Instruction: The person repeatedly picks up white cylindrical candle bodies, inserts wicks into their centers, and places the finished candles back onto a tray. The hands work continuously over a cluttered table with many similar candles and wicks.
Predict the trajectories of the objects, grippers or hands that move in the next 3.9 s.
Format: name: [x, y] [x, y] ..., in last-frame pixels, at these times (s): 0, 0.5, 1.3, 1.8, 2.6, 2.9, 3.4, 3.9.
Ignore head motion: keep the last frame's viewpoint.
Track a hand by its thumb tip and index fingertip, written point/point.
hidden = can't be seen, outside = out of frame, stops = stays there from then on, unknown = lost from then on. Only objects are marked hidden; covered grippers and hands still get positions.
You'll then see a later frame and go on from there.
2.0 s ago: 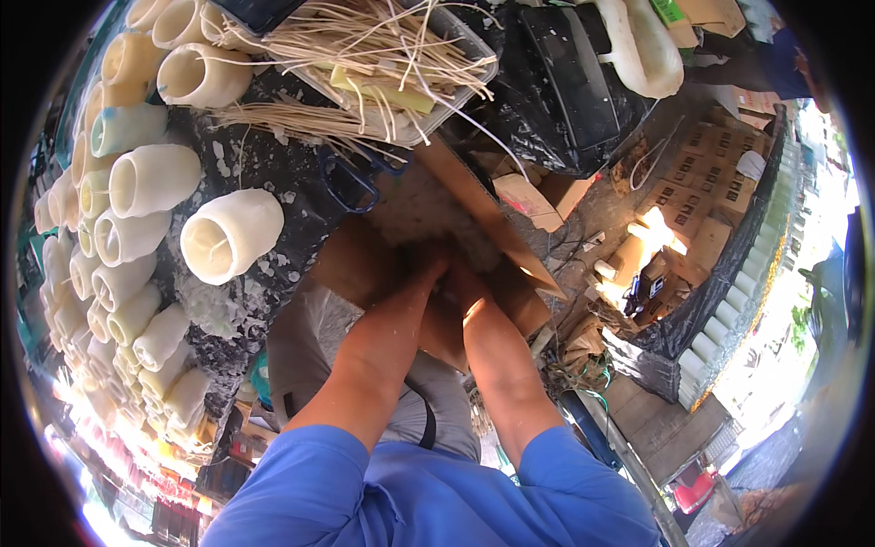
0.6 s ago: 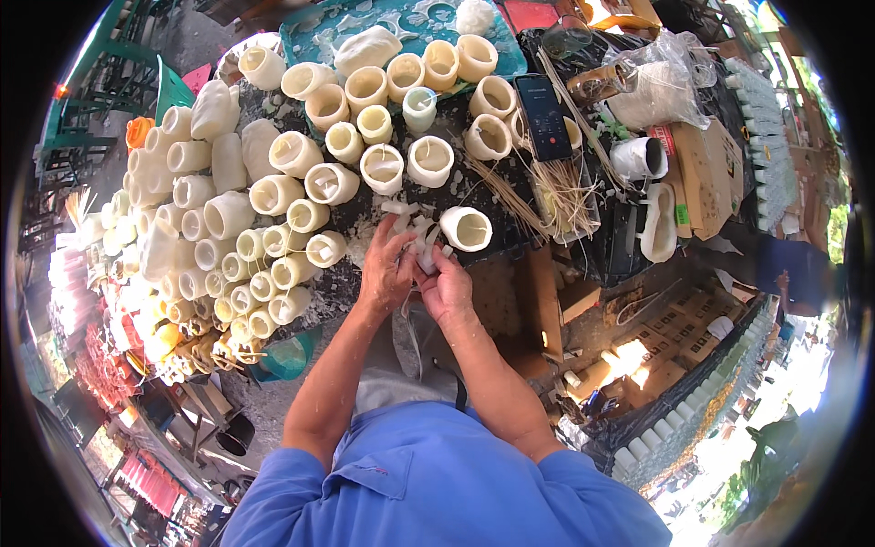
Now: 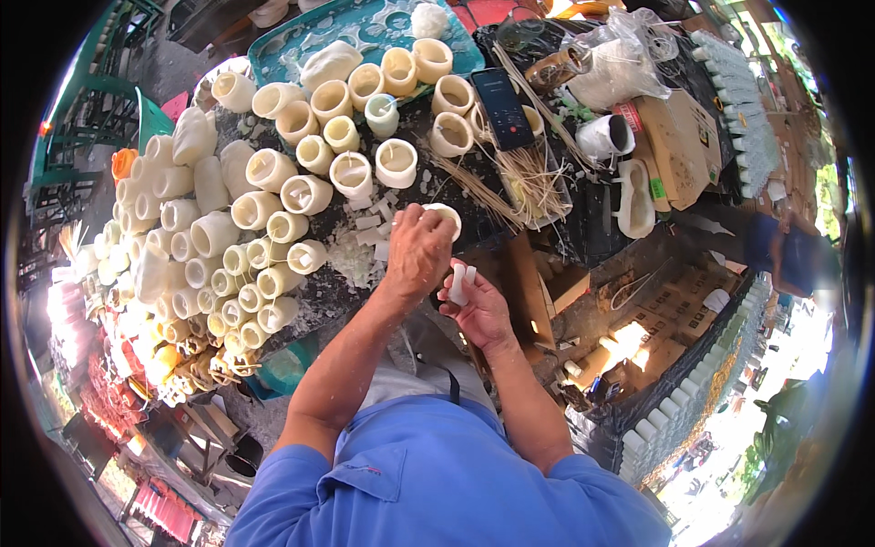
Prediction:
handful of white wax chunks: [461, 283] [463, 243] hidden hidden hidden hidden hidden hidden
left hand: [447, 237]/[449, 227] [429, 238]/[429, 232] [434, 217]/[431, 210] [431, 216]/[426, 211] [441, 212]/[440, 210] [441, 211]/[437, 208] [436, 221]/[438, 215] [432, 221]/[434, 216]
right hand: [467, 277]/[452, 261] [447, 239]/[454, 225] [445, 240]/[449, 220] [395, 262]/[393, 240] [431, 255]/[447, 243] [379, 261]/[386, 239] [454, 238]/[467, 230] [416, 267]/[421, 254]

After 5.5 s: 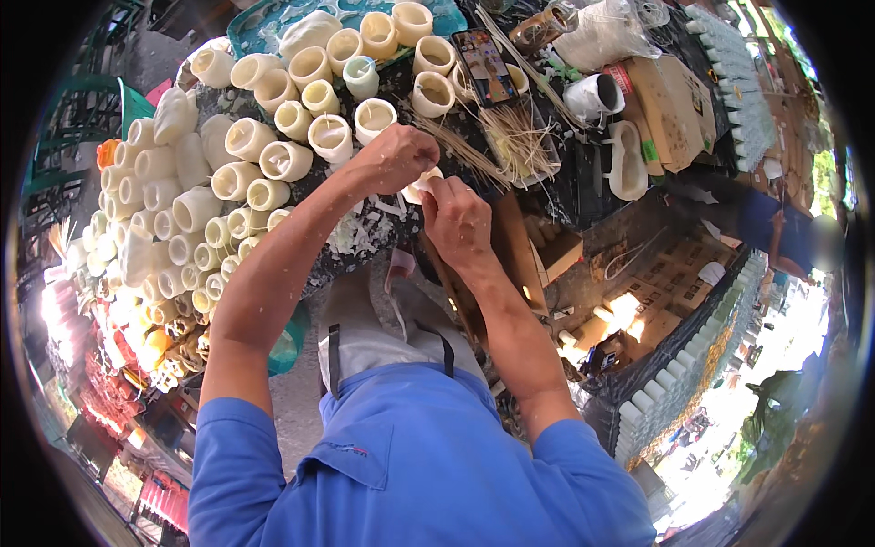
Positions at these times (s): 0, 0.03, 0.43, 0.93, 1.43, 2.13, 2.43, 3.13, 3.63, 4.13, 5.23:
small white wax piece: hidden hidden hidden hidden hidden hidden [371, 196] [402, 187] [405, 184] hidden hidden
left hand: [427, 164]/[428, 161] [427, 164]/[427, 160] [423, 161]/[425, 161] [415, 170]/[417, 164] [410, 182]/[413, 175] [345, 196]/[345, 179] [364, 209]/[364, 197] [406, 201]/[399, 181] [412, 197]/[405, 179] [431, 195]/[425, 177] [418, 186]/[420, 172]
right hand: [423, 196]/[434, 186] [424, 194]/[434, 185] [417, 219]/[420, 212] [396, 219]/[398, 207] [427, 178]/[433, 177] [427, 233]/[430, 225] [400, 246]/[403, 229] [429, 170]/[422, 161] [435, 171]/[428, 166] [457, 169]/[459, 164] [446, 186]/[455, 172]

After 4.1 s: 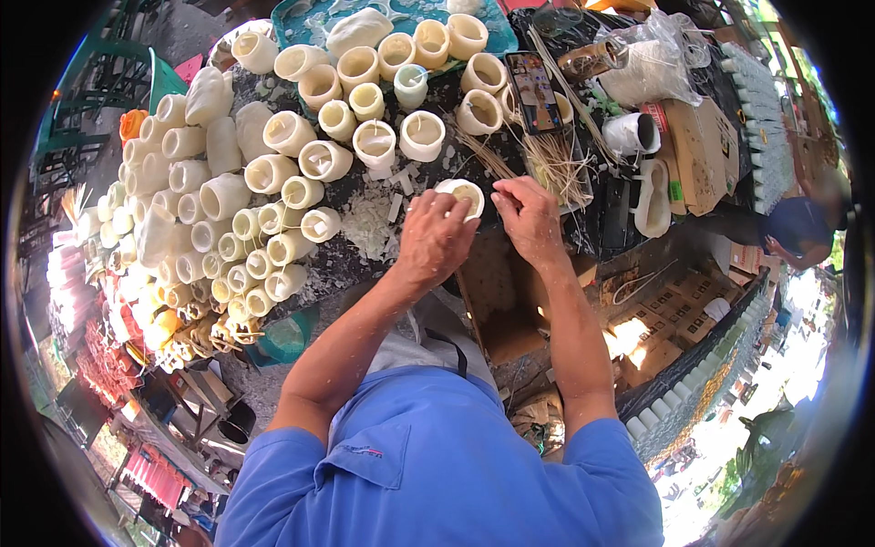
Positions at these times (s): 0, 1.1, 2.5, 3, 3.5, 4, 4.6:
cream hollow candle body with wick: [462, 200] [462, 200] [470, 202] [274, 98] [203, 86] [248, 76] [250, 85]
left hand: [467, 219]/[464, 200] [456, 208]/[460, 195] [455, 227]/[454, 179] [300, 129]/[260, 71] [222, 95]/[206, 69] [253, 96]/[248, 60] [255, 105]/[238, 74]
right hand: [496, 196]/[498, 191] [484, 212]/[493, 199] [451, 225]/[469, 186] [296, 126]/[285, 64] [270, 66]/[250, 30] [280, 82]/[251, 56] [209, 85]/[213, 64]

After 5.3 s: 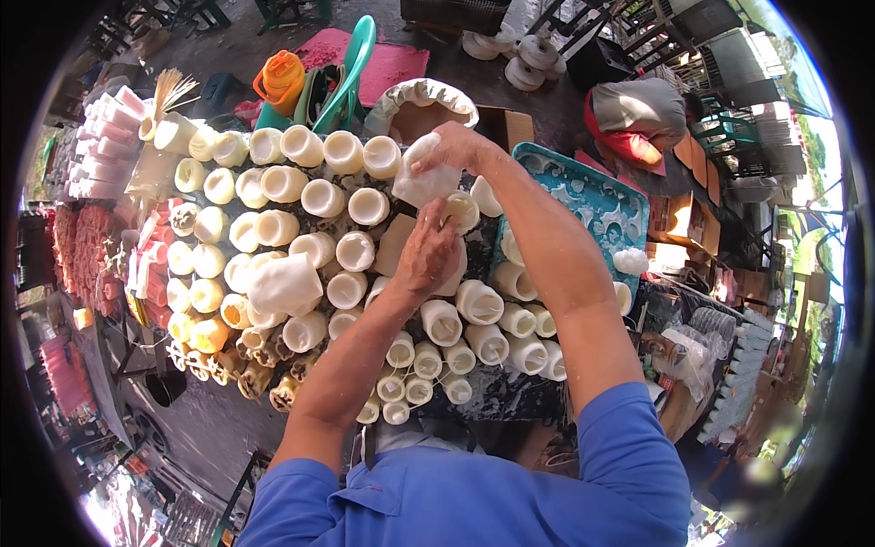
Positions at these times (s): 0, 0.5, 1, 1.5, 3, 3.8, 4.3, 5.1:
cream hollow candle body with wick: [459, 212] [452, 208] [452, 184] stops
white cylindrical candle body: [422, 164] [560, 167] [596, 374] [521, 413] [542, 422] [506, 433] [512, 431] [530, 455]
flat white wax slab: [425, 181] [570, 151] [588, 346] [515, 397] [490, 395] stops
thin stiff wick: hidden hidden hidden hidden hidden [553, 377] [544, 374] [570, 480]
left hand: [453, 237]/[453, 219] [440, 193]/[440, 184] [438, 164]/[437, 161] [428, 149]/[411, 137] [491, 424]/[503, 391] [505, 434]/[501, 393] [510, 438]/[513, 411] [521, 451]/[529, 437]
right hand: [417, 173]/[417, 160] [575, 149]/[571, 134] [612, 371]/[609, 342] [532, 407]/[532, 398] [522, 420]/[533, 399] [550, 384]/[552, 389] [557, 377]/[558, 378] [559, 477]/[561, 475]

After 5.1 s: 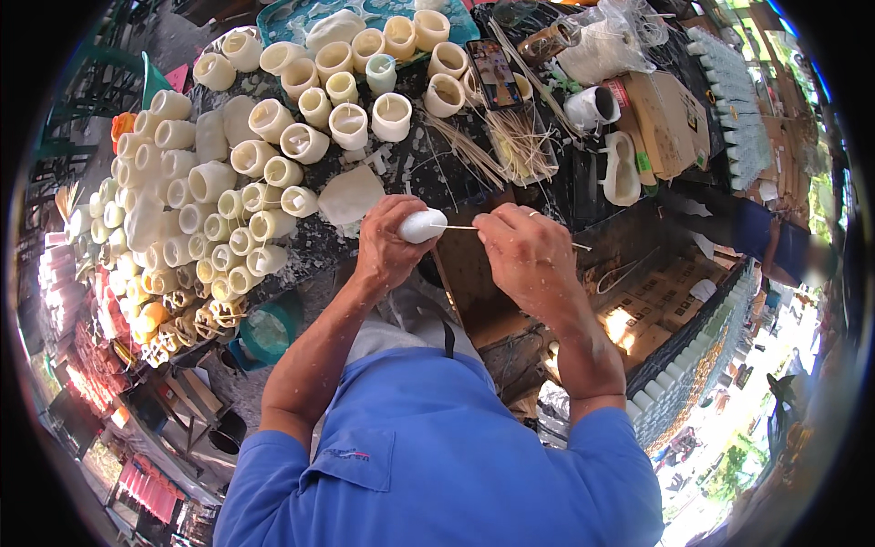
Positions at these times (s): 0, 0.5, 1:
thin stiff wick: [509, 232] [516, 218] [535, 207]
right hand: [486, 235]/[484, 229] [446, 233]/[445, 228] [457, 236]/[458, 229]

